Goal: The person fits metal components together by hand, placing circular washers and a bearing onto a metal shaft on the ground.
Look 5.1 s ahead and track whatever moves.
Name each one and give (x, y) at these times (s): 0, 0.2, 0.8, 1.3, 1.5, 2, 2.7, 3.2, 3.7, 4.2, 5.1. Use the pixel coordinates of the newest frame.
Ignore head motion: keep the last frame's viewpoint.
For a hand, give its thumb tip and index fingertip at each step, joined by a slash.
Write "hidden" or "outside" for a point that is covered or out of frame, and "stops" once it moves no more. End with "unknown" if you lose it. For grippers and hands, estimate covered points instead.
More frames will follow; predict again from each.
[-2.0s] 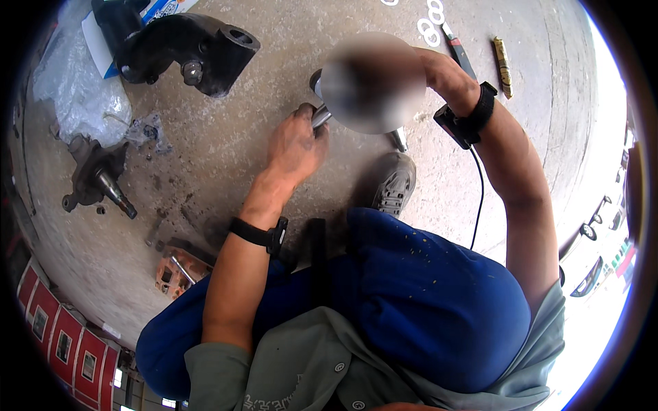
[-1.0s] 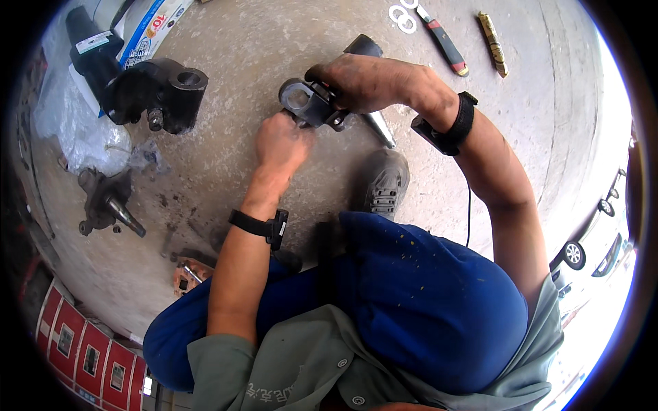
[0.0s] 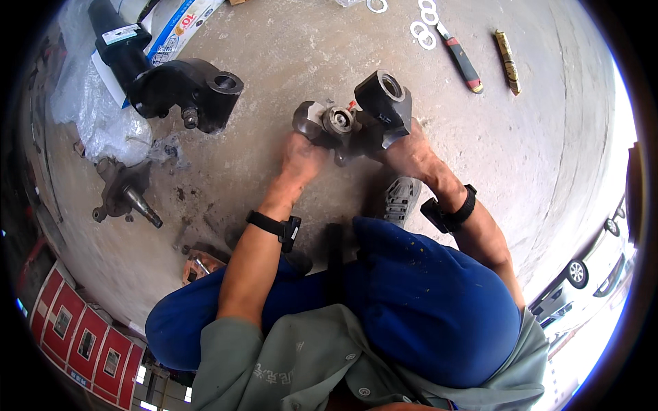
black steering knuckle with steel spindle: (365, 128) (351, 122) (303, 123) (296, 127) stops
left hand: (331, 137)/(335, 123) (323, 129)/(323, 116) (275, 146)/(270, 131) (253, 154)/(255, 138) (245, 157)/(249, 140) (245, 155)/(245, 149) (246, 151)/(247, 143) (250, 155)/(252, 147) (249, 153)/(248, 144) (239, 157)/(238, 149) (242, 159)/(239, 149)
right hand: (366, 144)/(364, 123) (361, 145)/(363, 137) (300, 156)/(295, 148) (286, 161)/(287, 155) (282, 163)/(286, 158) (283, 160)/(289, 154) (284, 159)/(286, 152) (291, 158)/(294, 157) (285, 157)/(287, 153) (279, 158)/(283, 154) (287, 157)/(284, 146)

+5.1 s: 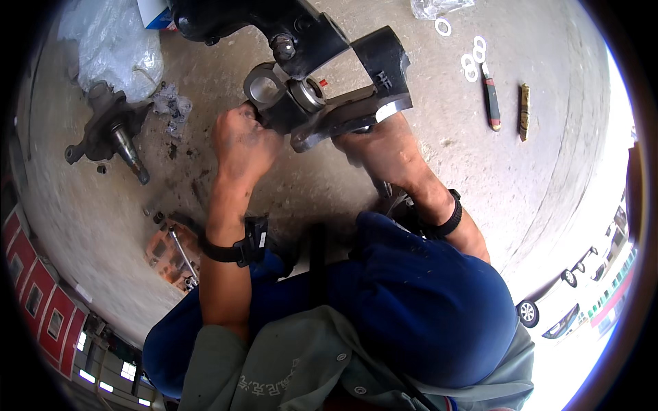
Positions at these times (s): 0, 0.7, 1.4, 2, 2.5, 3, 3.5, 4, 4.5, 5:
black steering knuckle with steel spindle: (345, 108) (340, 113) (341, 101) (331, 101) (353, 106) (346, 110) (344, 104) (342, 103) (337, 103) (333, 100)
left hand: (268, 127)/(268, 116) (261, 129)/(260, 121) (274, 119)/(260, 119) (275, 128)/(282, 114) (285, 126)/(285, 121) (283, 126)/(295, 111) (282, 119)/(294, 104) (277, 118)/(286, 104) (278, 119)/(287, 105) (283, 118)/(289, 95)
right hand: (339, 136)/(335, 125) (336, 141)/(334, 134) (330, 117)/(326, 106) (318, 124)/(322, 113) (340, 124)/(340, 132) (337, 135)/(337, 137) (335, 124)/(333, 122) (331, 120)/(327, 113) (325, 117)/(332, 107) (322, 113)/(327, 101)

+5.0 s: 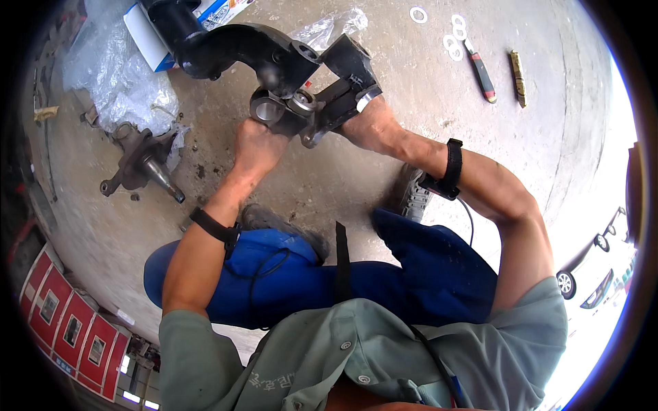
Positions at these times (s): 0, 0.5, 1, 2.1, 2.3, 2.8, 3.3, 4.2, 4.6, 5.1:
left hand: (292, 128)/(293, 108) (302, 137)/(305, 109) (303, 116)/(296, 110) (307, 100)/(300, 99) (305, 104)/(297, 100) (313, 103)/(296, 97) (314, 109)/(306, 109) (309, 105)/(305, 104) (306, 102)/(303, 103) (306, 99)/(299, 99)
right hand: (324, 119)/(327, 107) (333, 118)/(331, 108) (324, 117)/(324, 103) (329, 131)/(334, 131) (324, 126)/(323, 117) (326, 121)/(329, 106) (340, 138)/(346, 133) (336, 132)/(339, 127) (333, 128)/(337, 129) (329, 122)/(328, 116)

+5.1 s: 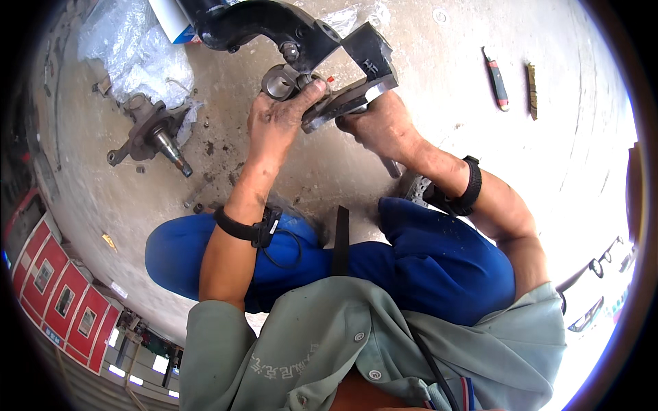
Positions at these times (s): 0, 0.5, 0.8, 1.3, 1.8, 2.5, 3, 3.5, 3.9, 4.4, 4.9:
black steering knuckle with steel spindle: (343, 97) (343, 88) (342, 95) (340, 91) (335, 87) (335, 82) (332, 79) (328, 77) (325, 75) (330, 74) (340, 80)
left hand: (324, 83)/(316, 83) (324, 82)/(312, 76) (319, 83)/(313, 80) (319, 81)/(310, 79) (316, 78)/(306, 73) (317, 80)/(301, 77) (314, 79)/(299, 75) (301, 80)/(297, 79) (250, 93)/(243, 87) (253, 81)/(294, 57) (273, 77)/(295, 59)
right hand: (344, 109)/(342, 104) (334, 100)/(332, 91) (338, 109)/(337, 97) (335, 106)/(331, 93) (331, 98)/(331, 92) (326, 93)/(323, 86) (325, 95)/(324, 87) (321, 93)/(324, 84) (320, 95)/(322, 85) (328, 91)/(326, 78) (474, 74)/(452, 58)

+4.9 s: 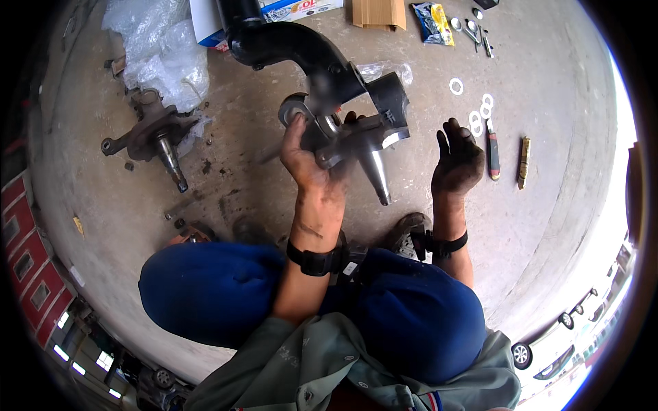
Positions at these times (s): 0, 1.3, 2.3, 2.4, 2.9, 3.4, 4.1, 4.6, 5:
black steering knuckle with steel spindle: (358, 134) (362, 127) (358, 130) (359, 131) (366, 125) (375, 126) (361, 120) (377, 119) (375, 120)
steel kingpin shaft: (271, 154) (271, 144) (269, 143) (270, 144) (270, 135) (273, 139) (270, 138) (285, 135) (276, 138)
left hand: (295, 115)/(320, 103) (295, 111)/(318, 100) (293, 109)/(315, 101) (294, 112)/(315, 101) (297, 107)/(322, 100) (307, 129)/(329, 120) (314, 148)/(323, 137) (343, 160)/(341, 144) (335, 152)/(330, 137)
right hand: (478, 147)/(461, 129) (356, 172)/(364, 178) (352, 168)/(362, 174) (351, 164)/(361, 168) (356, 172)/(366, 178) (447, 133)/(427, 123) (421, 83)/(386, 75) (365, 163)/(374, 168) (367, 142)/(367, 139)

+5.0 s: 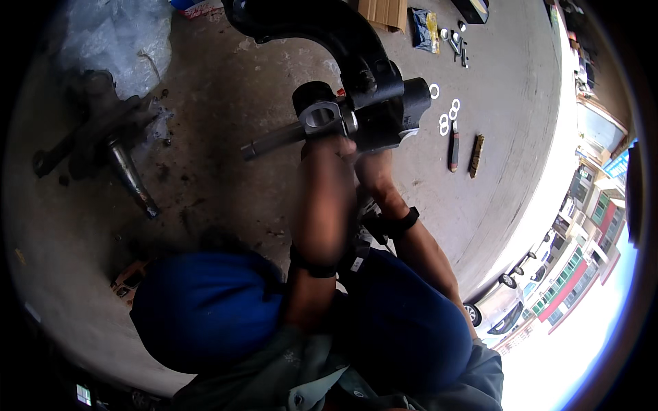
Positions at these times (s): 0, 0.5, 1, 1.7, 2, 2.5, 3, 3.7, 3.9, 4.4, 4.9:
black steering knuckle with steel spindle: (372, 121) (363, 122) (349, 120) (319, 120) (330, 121) (324, 121) (323, 117) (330, 128) (327, 132) (327, 118) (330, 129)
steel kingpin shaft: (273, 140) (274, 139) (270, 136) (249, 141) hidden hidden hidden hidden hidden hidden hidden
left hand: (344, 158)/(341, 143) (345, 156)/(349, 139) (320, 118)/(319, 94) (283, 166)/(267, 148) (339, 134)/(296, 103) (324, 124)/(298, 111) (325, 117)/(249, 95) (335, 120)/(279, 92) (341, 120)/(289, 94) (319, 120)/(264, 98) (327, 120)/(275, 96)
right hand: (350, 140)/(349, 136) (345, 155)/(346, 147) (333, 153)/(341, 130) (332, 158)/(330, 147) (332, 157)/(328, 146) (331, 157)/(328, 146) (328, 155)/(325, 146) (335, 173)/(331, 162) (327, 179)/(327, 167) (327, 162)/(326, 149) (329, 168)/(328, 156)

